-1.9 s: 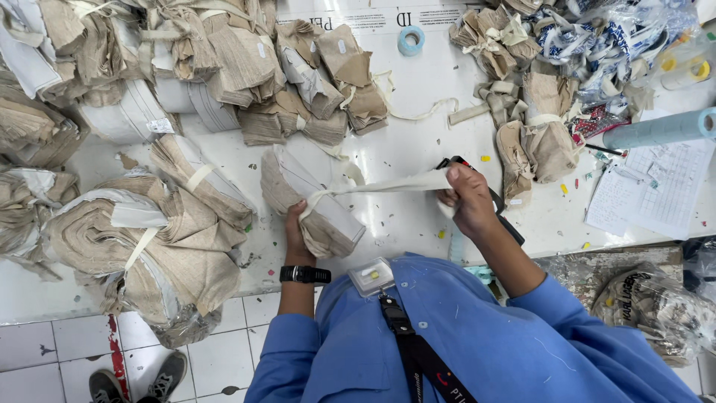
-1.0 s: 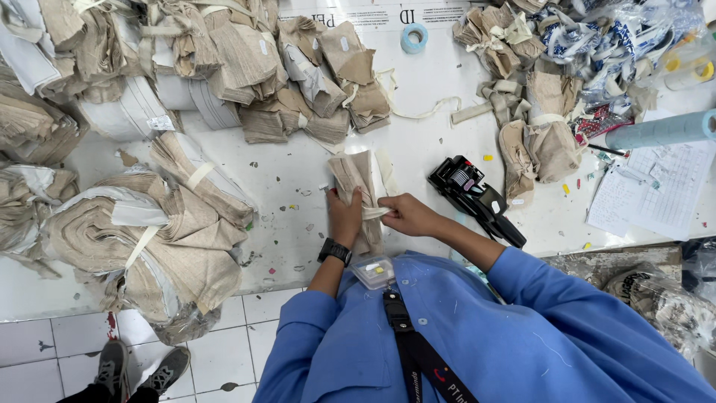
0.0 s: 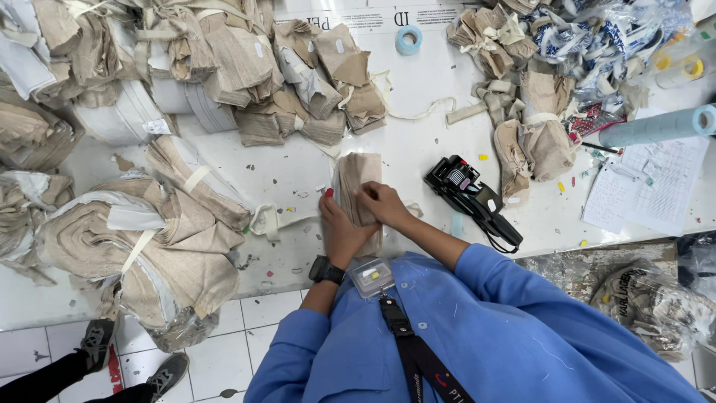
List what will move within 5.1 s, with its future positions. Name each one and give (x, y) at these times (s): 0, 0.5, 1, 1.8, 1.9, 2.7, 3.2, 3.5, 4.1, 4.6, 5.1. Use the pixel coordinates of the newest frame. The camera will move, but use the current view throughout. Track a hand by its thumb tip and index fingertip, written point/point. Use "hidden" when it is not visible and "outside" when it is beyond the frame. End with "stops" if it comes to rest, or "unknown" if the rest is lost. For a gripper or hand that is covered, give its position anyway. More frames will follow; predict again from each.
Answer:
stack of beige fabric pieces: (359, 196) (349, 202) (353, 201) (353, 205) (357, 199) (362, 213) (373, 217) (375, 202) (391, 204) (385, 211) (378, 204)
black handheld label gun: (470, 197) (470, 197) (470, 197) (470, 197) (470, 197) (470, 197) (470, 197) (470, 197) (470, 197) (465, 191) (434, 231)
left hand: (379, 221)/(331, 190) (327, 206)/(326, 207) (367, 205)/(361, 190) (321, 186)/(322, 189) (338, 188)/(328, 185) (355, 229)/(333, 182) (361, 239)/(367, 225) (370, 212)/(352, 200) (377, 185)/(369, 182) (409, 234)/(399, 209) (387, 203)/(380, 202)
right hand: (356, 192)/(361, 190) (351, 198)/(350, 192) (366, 184)/(364, 194) (381, 176)/(383, 182) (383, 171)/(386, 173) (369, 214)/(373, 197) (390, 249)/(381, 239) (384, 203)/(405, 188) (397, 221)/(403, 192) (468, 223)/(481, 216) (454, 259)/(450, 233)

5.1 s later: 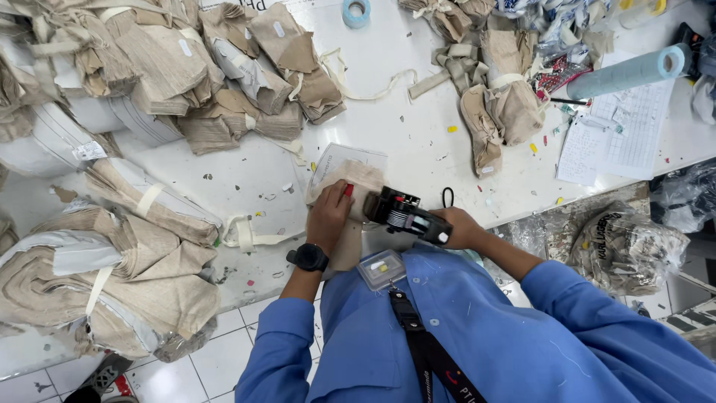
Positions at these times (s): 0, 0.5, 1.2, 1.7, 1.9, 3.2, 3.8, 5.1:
stack of beige fabric pieces: (345, 199) (341, 198) (344, 202) (344, 201) (342, 196) (355, 201) (354, 194) (359, 198)
black handheld label gun: (407, 216) (423, 221) (416, 222) (423, 221) (415, 216) (442, 183) (442, 185) (438, 191)
left hand: (354, 197)/(346, 197) (358, 213)/(346, 209) (355, 218)/(350, 210) (357, 231)/(356, 226) (349, 254)/(354, 247) (374, 187)/(376, 189) (384, 185)/(374, 172) (362, 227)/(353, 216)
right hand: (431, 243)/(424, 216) (436, 239)/(436, 214) (425, 245)/(422, 213) (433, 247)/(430, 233) (441, 240)/(433, 219) (456, 221)/(461, 213) (445, 219)/(462, 214) (433, 229)/(452, 221)

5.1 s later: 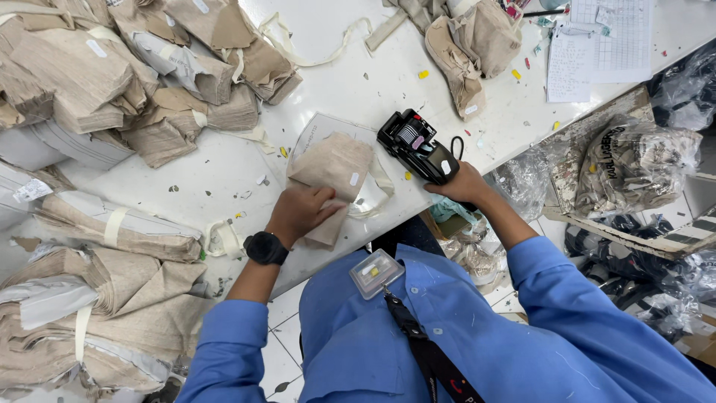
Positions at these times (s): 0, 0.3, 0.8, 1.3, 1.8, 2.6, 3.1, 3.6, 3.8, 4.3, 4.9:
stack of beige fabric pieces: (331, 174) (328, 173) (320, 161) (318, 162) (317, 164) (319, 167) (319, 168) (317, 167) (319, 168) (311, 167) (316, 170)
black handheld label gun: (418, 148) (419, 159) (410, 197) (393, 197) (406, 203) (395, 202) (393, 201) (400, 207) (396, 203) stops
left hand: (341, 205)/(330, 195) (340, 175)/(335, 176) (333, 166)/(327, 172) (333, 175)/(327, 175) (336, 190)/(326, 185) (325, 170)/(320, 171) (326, 179)/(321, 180) (332, 183)/(322, 181) (324, 170)/(317, 170) (328, 185)/(323, 177) (333, 184)/(328, 179)
right hand: (421, 189)/(440, 176) (430, 199)/(450, 196) (423, 220)/(427, 203) (399, 223)/(399, 202) (415, 222)/(422, 207) (403, 229)/(410, 207) (400, 228)/(401, 208) (398, 226)/(405, 201) (407, 234)/(409, 207) (413, 227)/(411, 213) (404, 228)/(401, 203)

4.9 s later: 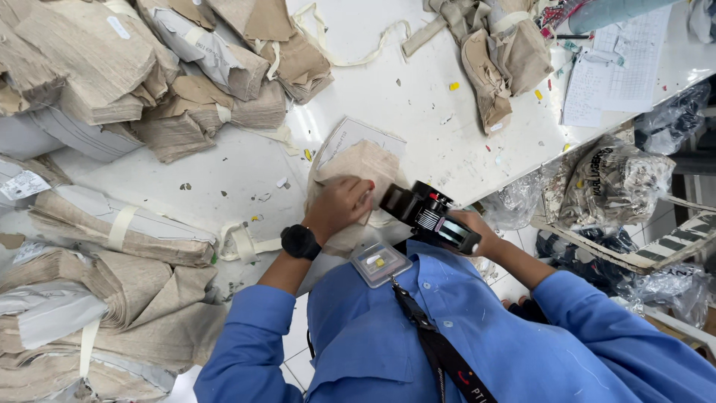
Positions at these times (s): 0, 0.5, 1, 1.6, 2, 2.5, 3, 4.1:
left hand: (372, 197)/(367, 191) (373, 205)/(365, 200) (363, 182)/(357, 179) (363, 194)/(359, 191) (374, 206)/(366, 195) (363, 181)/(355, 183) (363, 180)/(359, 181) (374, 204)/(369, 193)
right hand: (436, 245)/(432, 219) (445, 243)/(444, 220) (439, 248)/(434, 218) (440, 249)/(438, 222) (442, 241)/(443, 228) (445, 244)/(439, 215) (436, 240)/(435, 224) (450, 239)/(447, 222)

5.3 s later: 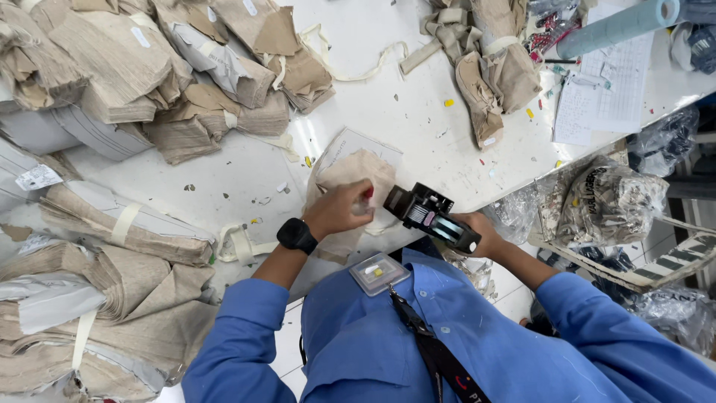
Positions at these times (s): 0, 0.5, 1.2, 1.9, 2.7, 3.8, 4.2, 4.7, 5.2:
black handheld label gun: (431, 216) (424, 218) (432, 213) (419, 205) (434, 207) (449, 141) (449, 141) (449, 141) (451, 134)
left hand: (373, 216)/(370, 199) (357, 188)/(355, 187) (371, 209)/(368, 194) (360, 182)/(358, 178) (372, 203)/(372, 193) (368, 207)/(367, 199) (384, 170)/(392, 158) (366, 170)/(371, 158) (394, 217)/(378, 185)
right hand: (442, 241)/(446, 229) (442, 254)/(444, 232) (436, 239)/(443, 236) (435, 245)/(437, 223) (443, 236)/(445, 226) (391, 188)/(391, 186) (401, 182)/(401, 181) (414, 173)/(428, 169) (444, 174)/(457, 168)

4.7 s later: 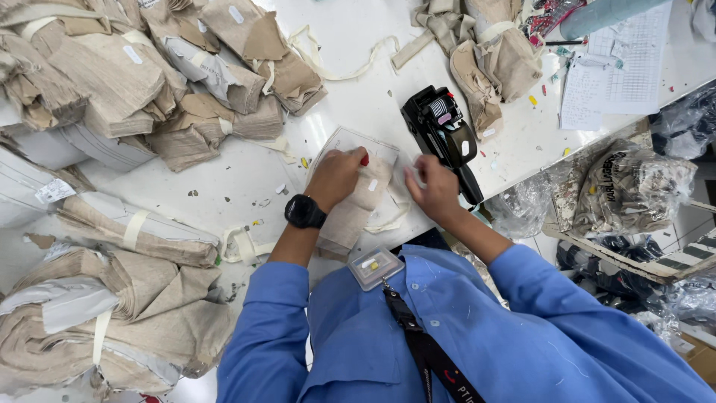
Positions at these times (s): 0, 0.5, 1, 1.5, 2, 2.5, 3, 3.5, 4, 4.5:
stack of beige fabric pieces: (352, 190) (353, 190) (349, 186) (343, 187) stops
black handheld label gun: (442, 137) (442, 130) (429, 204) (416, 201) (424, 203) (416, 200) (420, 202) (424, 205) (416, 198) (418, 194)
left hand: (356, 170)/(361, 158) (385, 216)/(368, 185) (363, 179)/(357, 185) (362, 185)/(357, 182) (365, 202)/(357, 192) (355, 173)/(351, 174) (364, 190)/(364, 176) (363, 207)/(366, 191) (354, 176)/(351, 174) (364, 191)/(358, 184)
right hand: (404, 172)/(418, 167) (437, 170)/(452, 163) (447, 237)/(445, 214) (432, 231)/(427, 212) (444, 236)/(441, 210) (435, 234)/(431, 205) (433, 232)/(430, 215) (444, 240)/(442, 212) (435, 233)/(434, 205) (430, 226)/(431, 212)

